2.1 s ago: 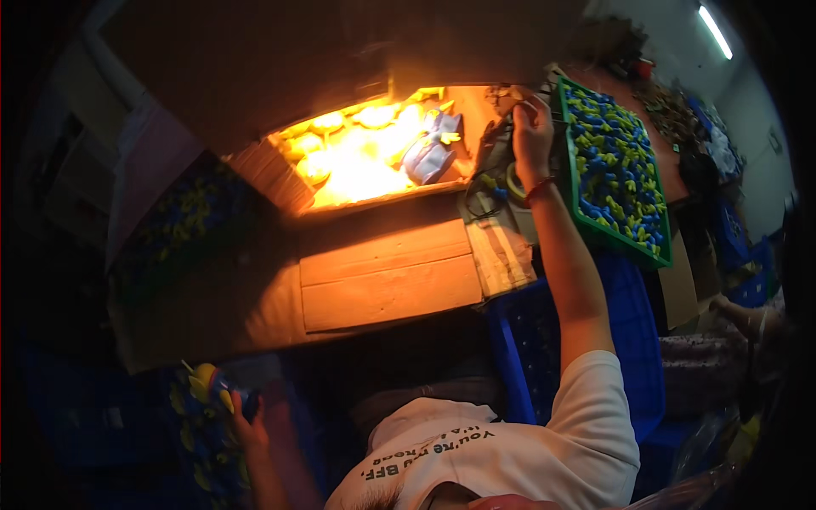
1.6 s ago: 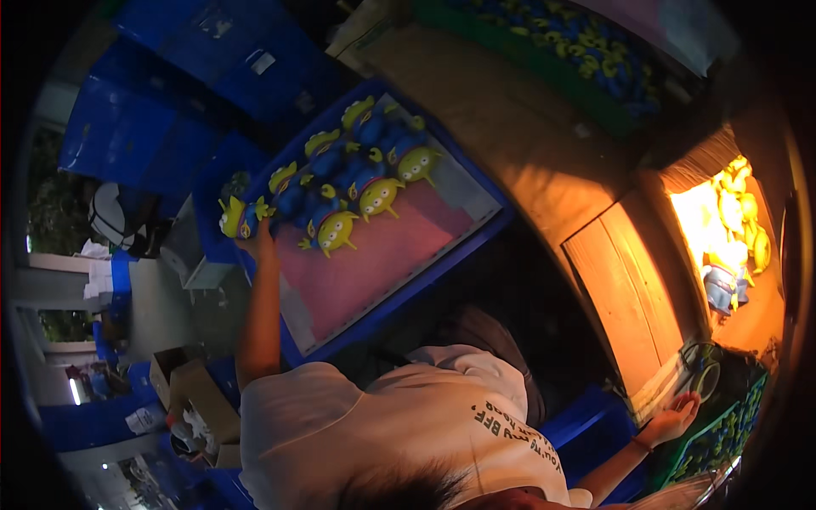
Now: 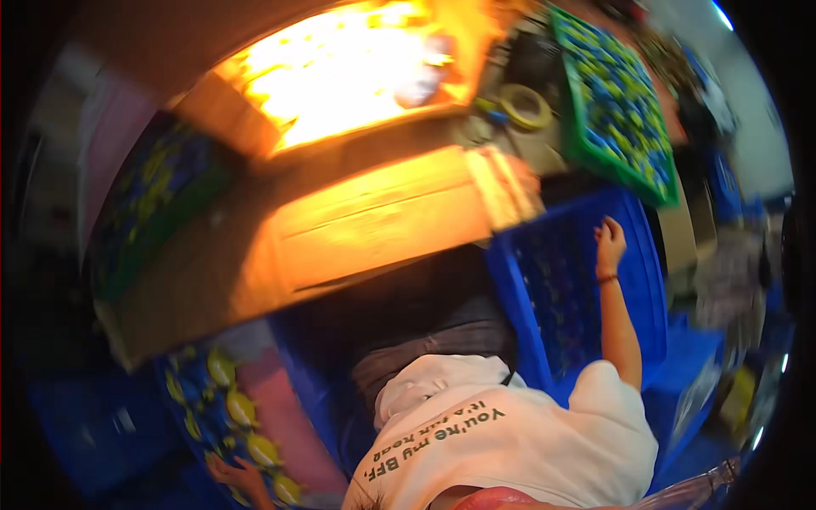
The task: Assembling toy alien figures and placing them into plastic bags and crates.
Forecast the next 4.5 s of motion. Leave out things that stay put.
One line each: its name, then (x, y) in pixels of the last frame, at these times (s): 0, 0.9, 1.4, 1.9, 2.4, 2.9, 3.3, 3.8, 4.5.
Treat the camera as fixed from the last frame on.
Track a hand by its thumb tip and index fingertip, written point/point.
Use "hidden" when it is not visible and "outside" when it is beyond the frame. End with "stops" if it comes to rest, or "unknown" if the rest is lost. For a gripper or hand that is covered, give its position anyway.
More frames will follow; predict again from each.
assembled green and blue alien toy: (264, 491) hidden hidden hidden hidden hidden (253, 470) stops
blue two-part toy body shell with wiring: hidden (619, 296) (619, 296) (625, 324) (605, 336) (607, 337) (582, 239) (413, 232) (414, 217)
left hand: (233, 457)/(213, 452) (384, 210)/(374, 184) (383, 208)/(376, 184) (380, 204)/(373, 181) (375, 209)/(369, 186) (393, 214)/(389, 194) (411, 226)/(403, 200) (393, 263)/(348, 198) (384, 259)/(380, 188)
right hand: (605, 228)/(603, 221) (516, 338)/(517, 335) (520, 385)/(533, 376) (524, 386)/(528, 375) (516, 392)/(521, 381) (547, 382)/(547, 371) (597, 259)/(585, 244) (408, 217)/(378, 187) (458, 231)/(419, 175)

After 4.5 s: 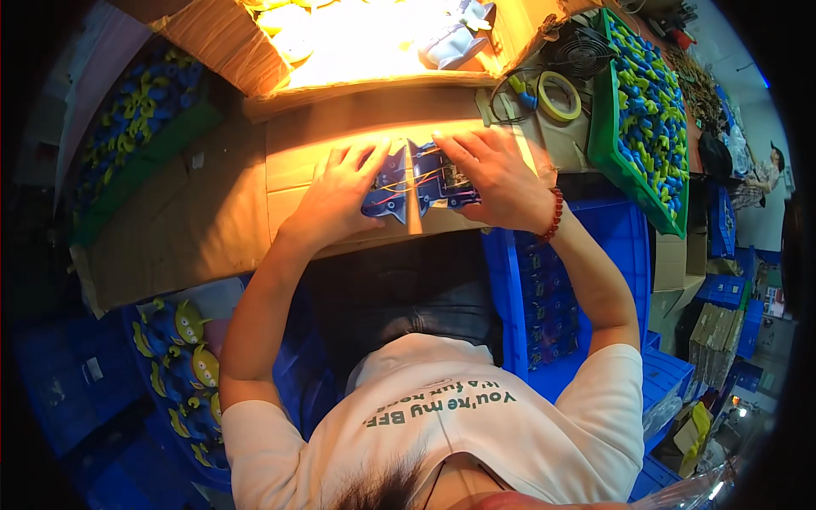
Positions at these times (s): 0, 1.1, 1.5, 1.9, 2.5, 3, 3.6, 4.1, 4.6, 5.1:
blue two-part toy body shell with wiring: (416, 181) (446, 189) (438, 183) (411, 186) (407, 187) (403, 189) (401, 189) (406, 190) stops
left hand: (375, 224)/(386, 144) (395, 235)/(411, 159) (405, 235)/(417, 157) (412, 198)/(419, 181) (419, 195)/(420, 193) (416, 198)/(419, 197) (413, 198)/(419, 195) (414, 197)/(417, 197) (418, 199)/(417, 195) (419, 197)/(424, 189)
right hand: (465, 210)/(436, 139) (414, 231)/(420, 225) (437, 285)/(439, 277) (463, 199)/(461, 192) (441, 199)/(443, 192) (440, 202)/(440, 196) (428, 195)/(435, 190) (441, 201)/(434, 194) stops

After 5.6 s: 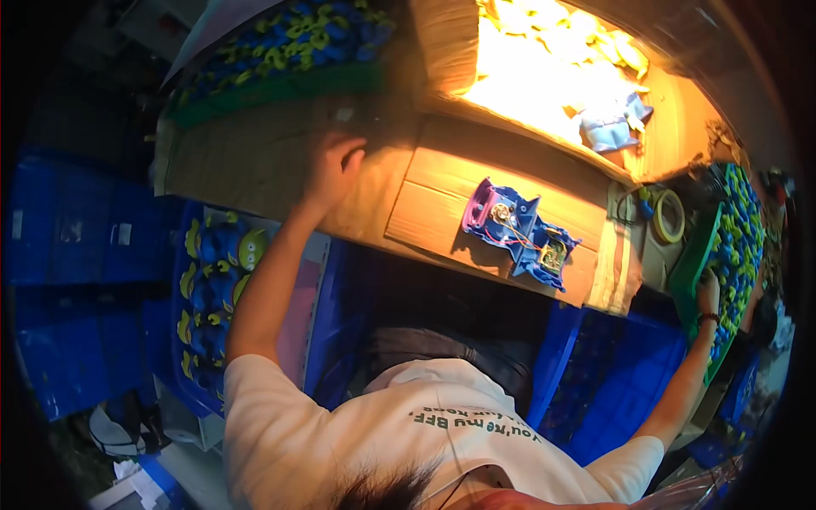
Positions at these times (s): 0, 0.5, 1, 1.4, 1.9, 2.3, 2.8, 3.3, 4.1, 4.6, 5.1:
blue toy arm with curled green hand: hidden hidden (355, 97) (420, 199) (463, 275) (480, 256) stops
blue toy arm with open green hand: hidden (719, 271) (594, 204) (550, 193) (511, 179) (494, 183) (504, 178) (514, 173) stops
yellow-green alien head: hidden hidden hidden hidden hidden hidden hidden hidden (577, 40) (441, 201) (519, 200)
left hand: (362, 157)/(364, 144) (366, 59)/(365, 48) (336, 94)/(338, 61) (413, 209)/(417, 179) (463, 273)/(466, 266) (479, 246)/(483, 253) (477, 229)/(484, 254) (487, 248)/(468, 208) (459, 182)/(458, 166) (476, 225)/(488, 161) (489, 224)/(497, 151)
right hand: (701, 278)/(704, 267) (714, 269)/(715, 261) (579, 204)/(593, 200) (551, 202)/(551, 183) (512, 189)/(501, 172) (507, 186)/(486, 174) (508, 190)/(479, 176) (529, 283)/(520, 220) (572, 59)/(575, 57) (516, 272)/(506, 257) (552, 211)/(538, 217)

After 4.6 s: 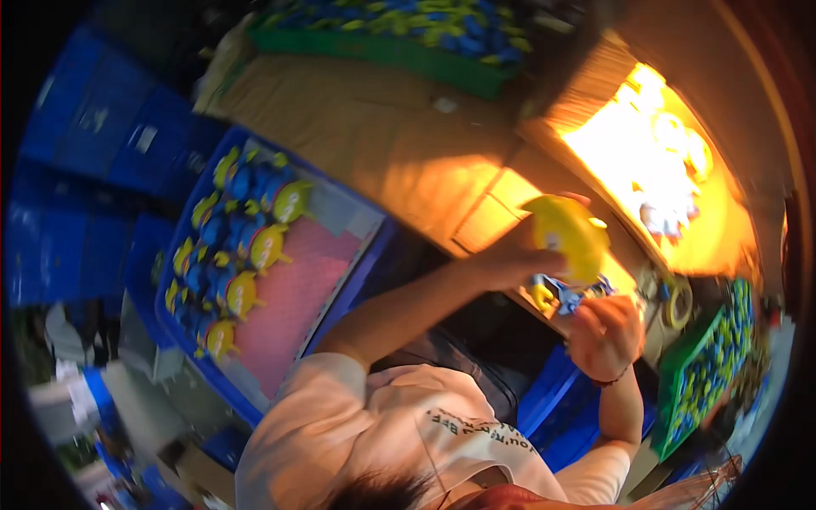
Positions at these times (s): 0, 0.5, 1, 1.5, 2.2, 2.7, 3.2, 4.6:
blue two-part toy body shell with wiring: (576, 296) (576, 296) (576, 296) (576, 296) (576, 296) (564, 272) (562, 269) (578, 289)
yellow-green alien head: (566, 237) (605, 257) (596, 110) (594, 127) stops
yellow-green alien head: hidden hidden hidden (621, 111) (580, 245) (540, 225) (543, 226) (558, 223)
left hand: (572, 266)/(587, 213) (577, 268)/(597, 208) (541, 209)/(553, 194) (546, 211)/(558, 202) (583, 243)/(588, 208) (554, 239)/(551, 202) (552, 242)/(544, 200) (555, 288)/(600, 255)
right hand: (580, 316)/(583, 301) (628, 277)/(612, 276) (606, 96)/(610, 106) (623, 107)/(625, 104) (583, 306)/(599, 273) (557, 315)/(589, 256) (553, 310)/(585, 258) (568, 342)/(617, 288)

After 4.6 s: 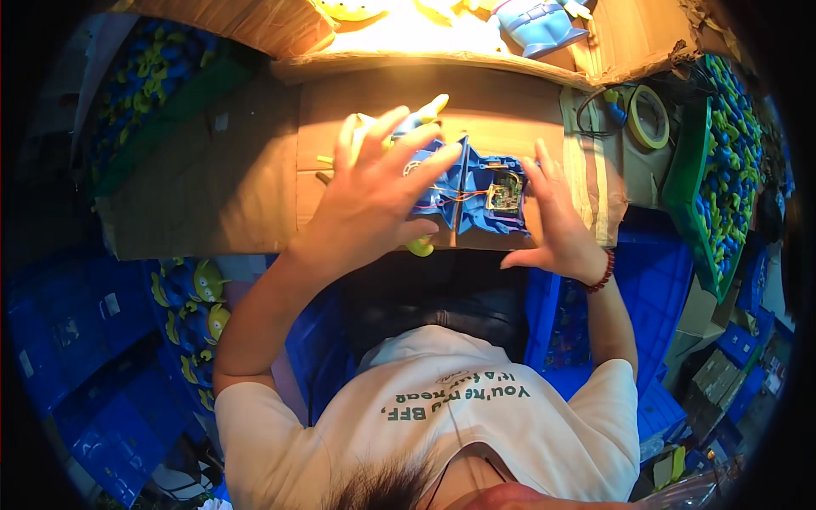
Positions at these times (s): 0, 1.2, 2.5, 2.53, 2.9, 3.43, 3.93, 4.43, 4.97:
blue two-part toy body shell with wiring: (469, 191) (452, 175) (460, 172) (456, 173) (422, 173) (410, 178) (412, 176) (414, 183) (421, 182)
yellow-green alien head: (363, 150) (362, 152) (365, 154) (364, 154) (362, 169) (366, 165) (368, 162) (371, 158) (378, 160)
left hand: (426, 217)/(448, 143) (412, 188)/(421, 159) (415, 186)/(421, 160) (416, 186)/(422, 158) (368, 159)/(372, 123) (375, 153)/(366, 121) (383, 159)/(367, 119) (397, 175)/(372, 122) (413, 202)/(399, 133)
right hand: (502, 257)/(520, 160) (458, 240)/(480, 121) (460, 225)/(485, 114) (457, 225)/(477, 118) (435, 218)/(409, 135) (431, 216)/(388, 140) (445, 214)/(393, 138) (444, 208)/(398, 140) (432, 216)/(397, 142)

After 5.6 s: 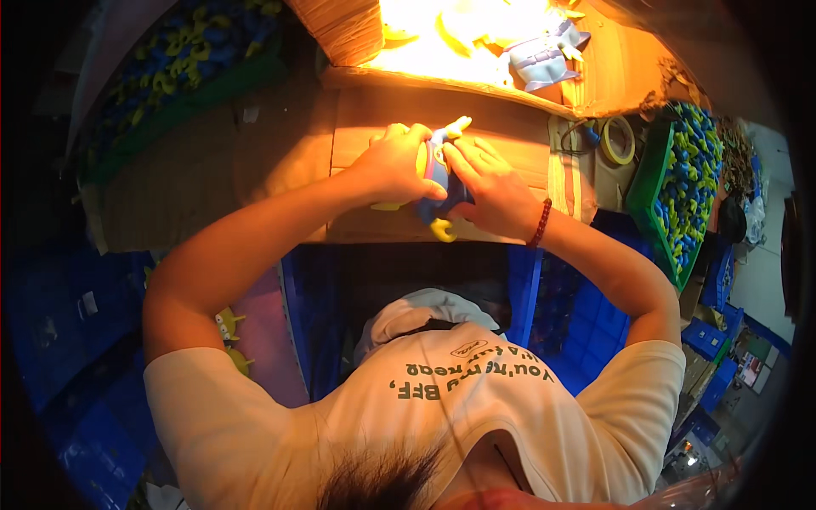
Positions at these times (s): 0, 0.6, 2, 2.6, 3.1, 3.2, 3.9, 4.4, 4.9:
blue two-part toy body shell with wiring: (442, 185) (446, 182) (488, 346) (464, 308) (496, 212) (498, 208) (498, 217) (431, 251) (250, 325)
blue toy arm with curled green hand: (437, 223) (437, 223) hidden hidden (445, 233) (465, 242) (470, 253) hidden hidden
blue toy arm with open green hand: (450, 130) (450, 130) (497, 350) (468, 318) (524, 178) (507, 165) (509, 168) (430, 246) (277, 334)
yellow-green alien head: (402, 172) (408, 170) (504, 277) (468, 249) (462, 172) (456, 178) (451, 192) (385, 211) (245, 295)
left hand: (434, 199)/(428, 139) (433, 207)/(430, 142) (475, 315)/(507, 282) (447, 273)/(474, 242) (478, 223)/(493, 170) (486, 220)/(484, 164) (469, 230)/(455, 163) (427, 285)/(395, 213) (269, 319)/(213, 309)
right hand: (452, 216)/(446, 155) (455, 222)/(458, 156) (519, 295)/(528, 239) (488, 250)/(470, 215) (518, 131)/(509, 121) (558, 102)/(547, 90) (527, 161)/(567, 122) (415, 272)/(445, 245) (390, 317)/(376, 302)

